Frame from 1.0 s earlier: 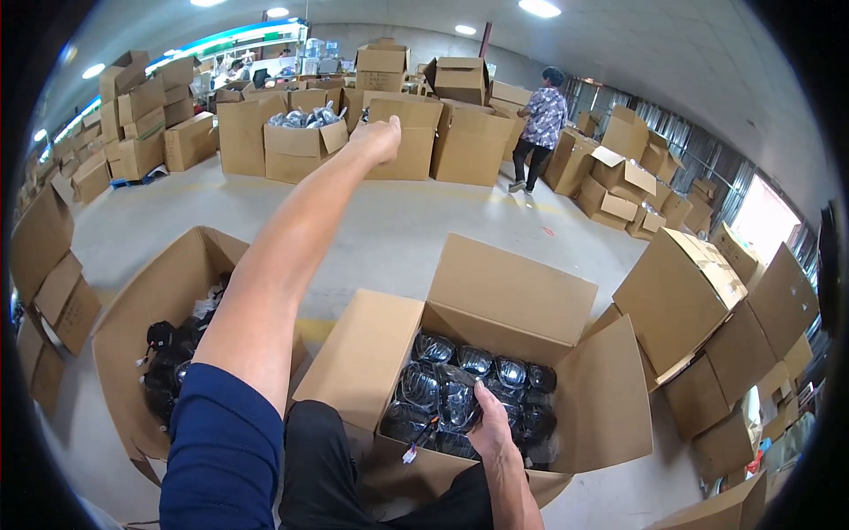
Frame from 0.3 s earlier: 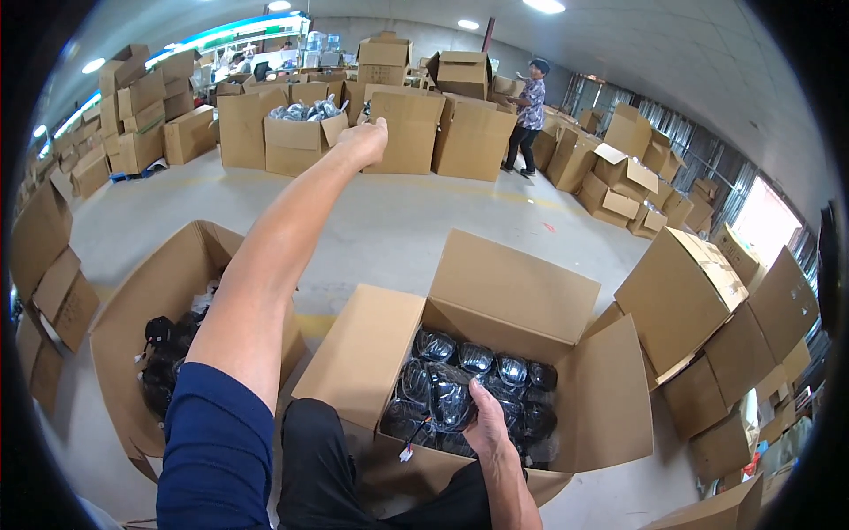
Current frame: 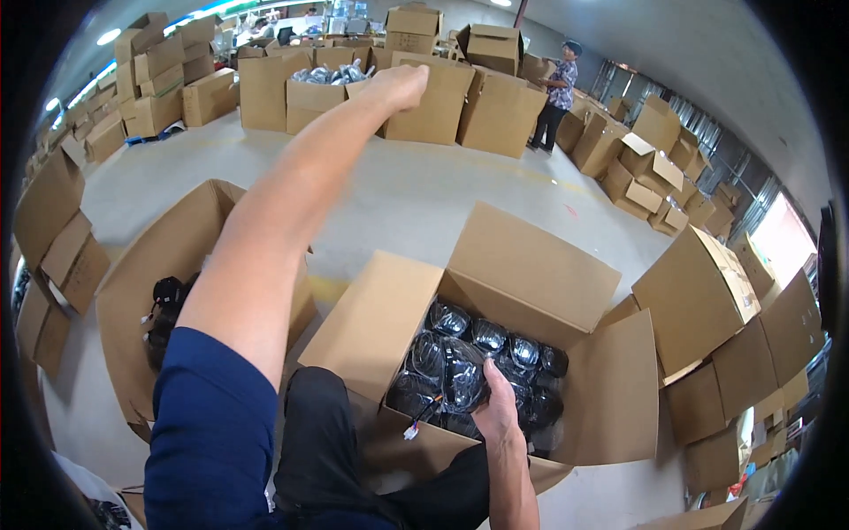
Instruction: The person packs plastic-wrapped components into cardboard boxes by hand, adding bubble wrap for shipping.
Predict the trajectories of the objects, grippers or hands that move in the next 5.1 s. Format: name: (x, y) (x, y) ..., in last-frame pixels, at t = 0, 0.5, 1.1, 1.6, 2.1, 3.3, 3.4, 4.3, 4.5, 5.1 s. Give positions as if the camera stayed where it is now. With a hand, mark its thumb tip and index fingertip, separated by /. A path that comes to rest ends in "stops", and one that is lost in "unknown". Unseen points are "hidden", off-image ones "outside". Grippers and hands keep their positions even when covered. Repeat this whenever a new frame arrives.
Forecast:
plastic-wrapped black component: (463, 378) (475, 381) (466, 379) (470, 380) (469, 378) (464, 379) (464, 378) (477, 369) (476, 373) (602, 351)
left hand: (409, 95)/(413, 81) (396, 87)/(403, 79) (402, 262)/(402, 260) (414, 334)/(408, 332) (399, 336)/(397, 329) (400, 346)/(397, 339) (401, 346)/(397, 339) (407, 342)/(402, 334) (407, 345)/(402, 337) (406, 337)/(399, 330)
right hand: (492, 361)/(473, 355) (502, 364)/(484, 357) (492, 361)/(473, 355) (497, 364)/(479, 357) (496, 364)/(480, 359) (491, 368)/(481, 362) (491, 368)/(481, 362) (508, 363)/(497, 358) (505, 368)/(496, 362) (604, 356)/(620, 347)

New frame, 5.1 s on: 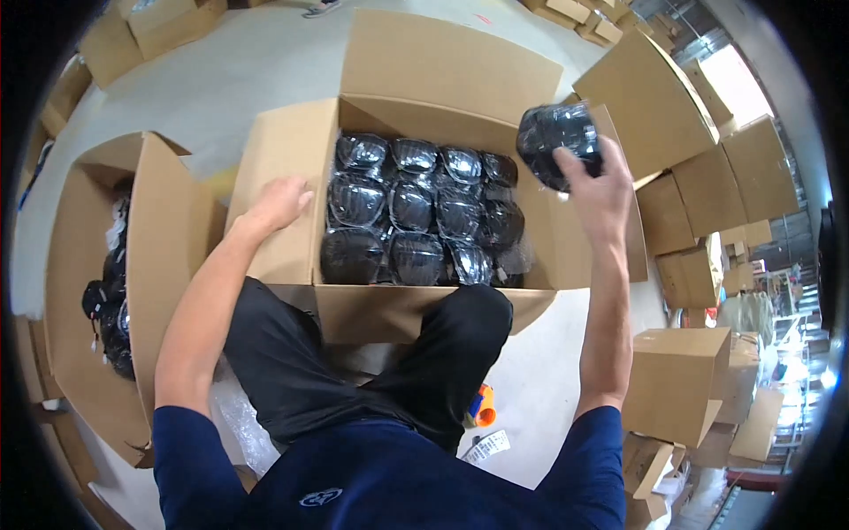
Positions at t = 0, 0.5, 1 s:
plastic-wrapped black component: (557, 144) (533, 261) (508, 270)
left hand: (308, 195)/(299, 191) (348, 210)/(346, 196) (350, 219)/(349, 205)
right hand: (562, 151)/(581, 139) (537, 237)/(546, 236) (509, 289)/(526, 261)

